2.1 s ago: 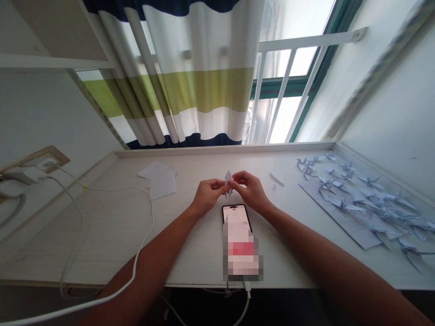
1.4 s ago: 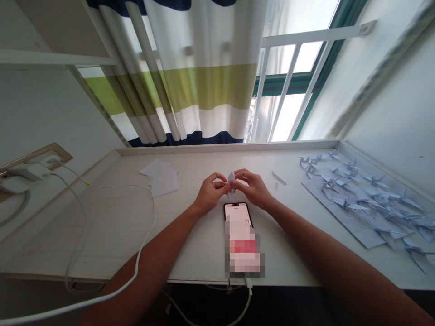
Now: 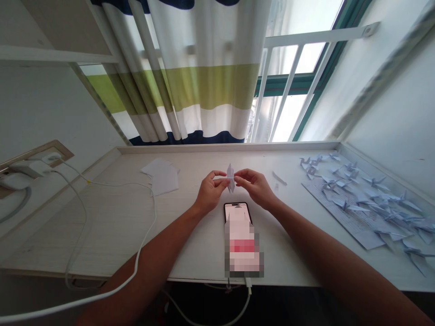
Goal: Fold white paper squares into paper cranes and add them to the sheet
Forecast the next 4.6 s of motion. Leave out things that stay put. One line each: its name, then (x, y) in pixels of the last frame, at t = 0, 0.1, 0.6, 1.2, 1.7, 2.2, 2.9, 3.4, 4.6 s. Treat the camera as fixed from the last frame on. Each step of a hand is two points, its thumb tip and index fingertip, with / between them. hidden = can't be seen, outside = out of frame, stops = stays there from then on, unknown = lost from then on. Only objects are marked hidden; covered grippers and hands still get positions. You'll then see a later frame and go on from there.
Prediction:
left hand: (233, 178)/(226, 177) (233, 179)/(228, 176) (235, 180)/(231, 180) (233, 180)/(225, 176) (232, 180)/(227, 179) (233, 182)/(230, 179) (233, 181)/(225, 173) (230, 178)/(228, 175) (224, 174)/(222, 169)
right hand: (234, 177)/(234, 177) (233, 177)/(232, 178) (232, 180)/(232, 181) (230, 180)/(231, 185) (230, 186)/(229, 180) (232, 185)/(229, 182) (231, 181)/(233, 182) (235, 179)/(233, 177) (233, 186)/(223, 175)

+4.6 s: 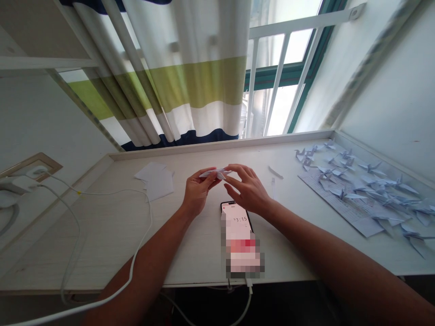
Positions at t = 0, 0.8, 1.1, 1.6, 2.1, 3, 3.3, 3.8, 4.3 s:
partly folded white paper crane: (216, 174) (215, 174) (214, 176) (222, 175) (225, 178) (224, 176) (227, 173) (229, 172) (227, 175)
left hand: (216, 173)/(215, 168) (217, 172)/(214, 170) (223, 176)/(211, 172) (224, 177)/(225, 179) (225, 180)/(222, 174) (224, 178)/(225, 174) (228, 178)/(228, 171) (229, 174)/(234, 168) (227, 175)/(229, 175)
right hand: (227, 185)/(216, 174) (229, 184)/(219, 178) (222, 181)/(222, 178) (225, 179)/(227, 180) (225, 177)/(226, 181) (226, 179)/(223, 174) (228, 177)/(227, 173) (232, 173)/(228, 171) (230, 173)/(228, 176)

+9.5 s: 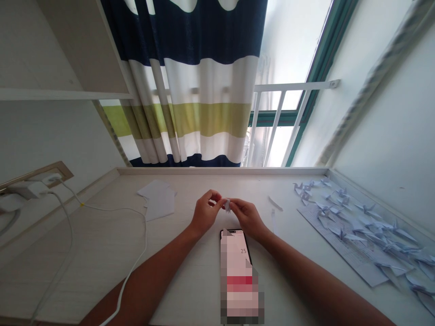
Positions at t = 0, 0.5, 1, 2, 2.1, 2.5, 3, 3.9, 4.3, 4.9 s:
right hand: (229, 203)/(223, 203) (231, 203)/(229, 201) (230, 202)/(227, 199) (230, 202)/(231, 199) (229, 203)/(230, 201) (229, 203)/(227, 201) (232, 201)/(231, 194) (231, 202)/(231, 198) (230, 206)/(230, 201) (231, 207)/(231, 202)

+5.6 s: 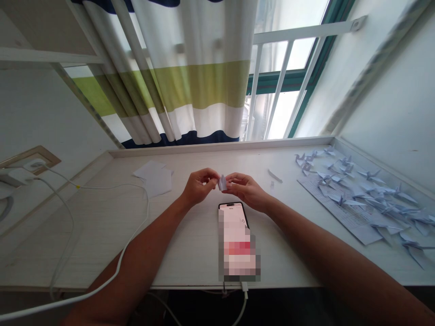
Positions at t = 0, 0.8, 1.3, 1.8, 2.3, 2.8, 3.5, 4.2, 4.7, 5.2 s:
partly folded white paper crane: (222, 183) (227, 183) (226, 181) (224, 180) (222, 179) (227, 175) stops
left hand: (218, 180)/(219, 179) (223, 180)/(221, 178) (224, 176)/(223, 180) (223, 174)/(224, 179) (221, 172)/(222, 179) (229, 179)/(228, 182) (228, 177)/(228, 181) (227, 175)/(229, 179) (229, 177)/(230, 180) (229, 178)/(228, 179)
right hand: (228, 186)/(225, 181) (230, 187)/(224, 179) (228, 183)/(225, 177) (225, 183)/(225, 178) (224, 183)/(224, 179) (228, 178)/(229, 176) (228, 178)/(223, 180) (226, 179)/(227, 179) (227, 178)/(225, 177) (227, 178)/(229, 173)

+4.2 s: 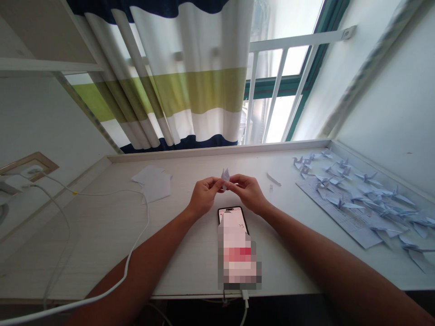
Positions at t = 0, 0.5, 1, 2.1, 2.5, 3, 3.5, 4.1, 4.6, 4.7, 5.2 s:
partly folded white paper crane: (225, 178) (225, 181) (225, 179) (232, 186) (231, 186) (233, 184) (231, 187) (229, 187) (224, 181) stops
left hand: (225, 180)/(228, 183) (227, 181)/(229, 184) (228, 183)/(227, 183) (230, 192)/(230, 180) (232, 193)/(232, 174) (233, 192)/(233, 174) (234, 190)/(233, 186) (231, 188)/(228, 185) (226, 180)/(221, 178) (226, 180)/(223, 178) (226, 179)/(225, 178)
right hand: (225, 184)/(226, 183) (226, 182)/(224, 181) (226, 182)/(227, 177) (237, 181)/(234, 187) (235, 177)/(232, 185) (235, 177)/(232, 185) (230, 181)/(232, 190) (228, 185)/(229, 193) (226, 183)/(225, 188) stops

